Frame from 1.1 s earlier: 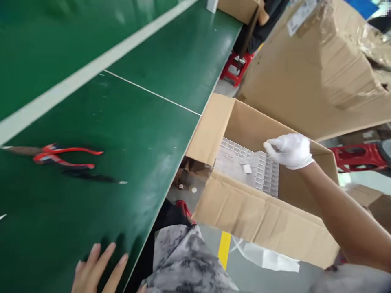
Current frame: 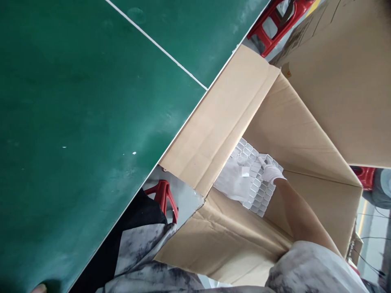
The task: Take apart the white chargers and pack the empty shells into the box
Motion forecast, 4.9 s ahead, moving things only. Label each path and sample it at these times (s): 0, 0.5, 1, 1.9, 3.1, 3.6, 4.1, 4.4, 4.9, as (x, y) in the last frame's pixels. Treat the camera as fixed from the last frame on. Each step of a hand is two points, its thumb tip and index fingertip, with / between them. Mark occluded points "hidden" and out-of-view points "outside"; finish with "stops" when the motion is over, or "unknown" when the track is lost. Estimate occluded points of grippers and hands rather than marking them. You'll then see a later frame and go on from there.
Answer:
right hand: (257, 171)/(259, 166) (282, 179)/(276, 158) unknown

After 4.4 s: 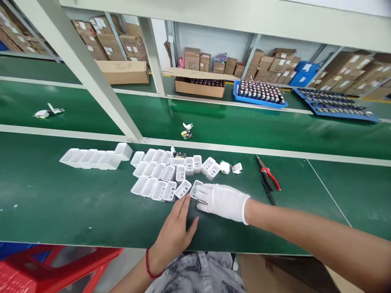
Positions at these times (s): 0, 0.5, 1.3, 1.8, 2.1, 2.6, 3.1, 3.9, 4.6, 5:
stack of white charger shells: (199, 190) (210, 183) stops
white charger shell: hidden (191, 185) (191, 213) (206, 189) (211, 186) (214, 189) (217, 193) (216, 194) (214, 207) (220, 210)
circuit board with white plug cap: (187, 132) (187, 132) (221, 166) (219, 177) (219, 183) (219, 185) (220, 188) (219, 181) (220, 186) (224, 188)
left hand: (194, 215)/(191, 195) (184, 207)/(191, 189) (185, 221)/(185, 197) (204, 191)/(205, 167) (210, 184)/(211, 160) (208, 184)/(212, 163) (208, 183)/(214, 163) (209, 175)/(214, 162) (206, 176)/(214, 160) (210, 177)/(217, 164)
right hand: (202, 207)/(202, 204) (194, 139)/(194, 132) (221, 165)/(224, 141) unknown

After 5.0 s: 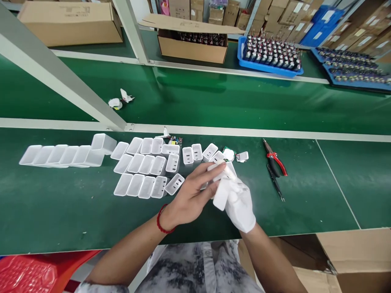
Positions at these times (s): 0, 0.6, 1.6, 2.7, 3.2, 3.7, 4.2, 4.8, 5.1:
white charger shell: (222, 195) (234, 155) (307, 139) stops
circuit board with white plug cap: (228, 177) (239, 148) (314, 134) stops
white charger shell: hidden (205, 178) (159, 192) (228, 186) (231, 183) (230, 183) (233, 184) (231, 188) (229, 189)
circuit board with white plug cap: (118, 102) (118, 102) (129, 108) (257, 193) (249, 184) (243, 182) (240, 177) (236, 185) (239, 192)
left hand: (218, 182)/(226, 164) (216, 182)/(210, 150) (160, 215)/(157, 199) (236, 203)/(240, 171) (241, 196)/(240, 171) (239, 193)/(241, 170) (241, 192)/(237, 166) (229, 190)/(237, 169) (229, 198)/(239, 174)
right hand: (225, 186)/(213, 167) (221, 154)/(228, 134) (155, 112)/(152, 102) (254, 204)/(263, 177) (247, 191)/(246, 180) (245, 187)/(240, 180) (242, 192)/(236, 164) (224, 195)/(218, 188) (222, 205)/(225, 200)

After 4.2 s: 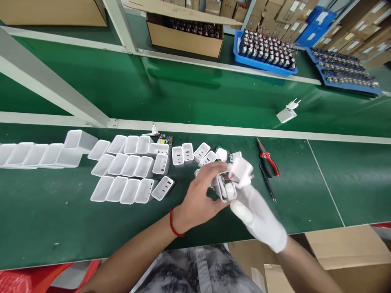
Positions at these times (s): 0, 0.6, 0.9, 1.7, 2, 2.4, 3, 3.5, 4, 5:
white charger shell: hidden hidden hidden (225, 227) (225, 227) (215, 219) (222, 207) (228, 203) (246, 210) hidden
circuit board with white plug cap: (232, 184) (224, 195) (228, 203) (232, 214) (231, 212) (231, 203) (233, 203) (237, 201) (260, 195) hidden
left hand: (232, 196)/(229, 169) (220, 196)/(228, 172) (219, 206)/(230, 179) (225, 212)/(227, 195) (224, 211)/(225, 199) (213, 215)/(215, 198) (205, 215)/(210, 204) (207, 213)/(213, 204) (209, 217)/(215, 205) (194, 194)/(199, 192)
right hand: (234, 199)/(228, 167) (214, 202)/(208, 193) (212, 213)/(215, 207) (233, 223)/(225, 198) (226, 224)/(226, 215) (236, 220)/(236, 210) (242, 220)/(245, 210) (242, 206)/(240, 197) (254, 200)/(250, 183) unknown

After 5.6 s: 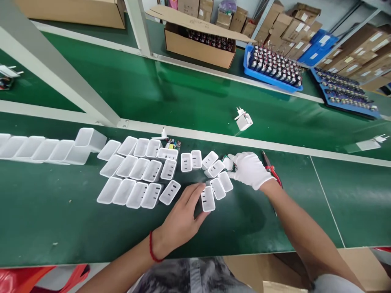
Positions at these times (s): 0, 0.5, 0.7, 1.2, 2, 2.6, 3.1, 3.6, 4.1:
white charger shell: (208, 199) (204, 204) (210, 206) (206, 218) (217, 218) (212, 212) (218, 215) (216, 213) (217, 212)
circuit board with white plug cap: (229, 164) (252, 196) (253, 212) (245, 220) (257, 226) (256, 221) (237, 229) (232, 223) (226, 219)
left hand: (205, 207)/(207, 185) (223, 223)/(203, 195) (229, 227)/(212, 190) (223, 238)/(214, 205) (220, 239)/(219, 197) (229, 229)/(218, 199) (232, 233)/(236, 202) (229, 227)/(234, 200) (225, 222)/(233, 198)
right hand: (227, 173)/(230, 159) (252, 208)/(258, 178) (252, 226)/(259, 191) (247, 234)/(251, 199) (252, 234)/(275, 210) (254, 232)/(270, 203) (237, 236)/(241, 212) (232, 225)/(234, 208) (226, 224)/(226, 203)

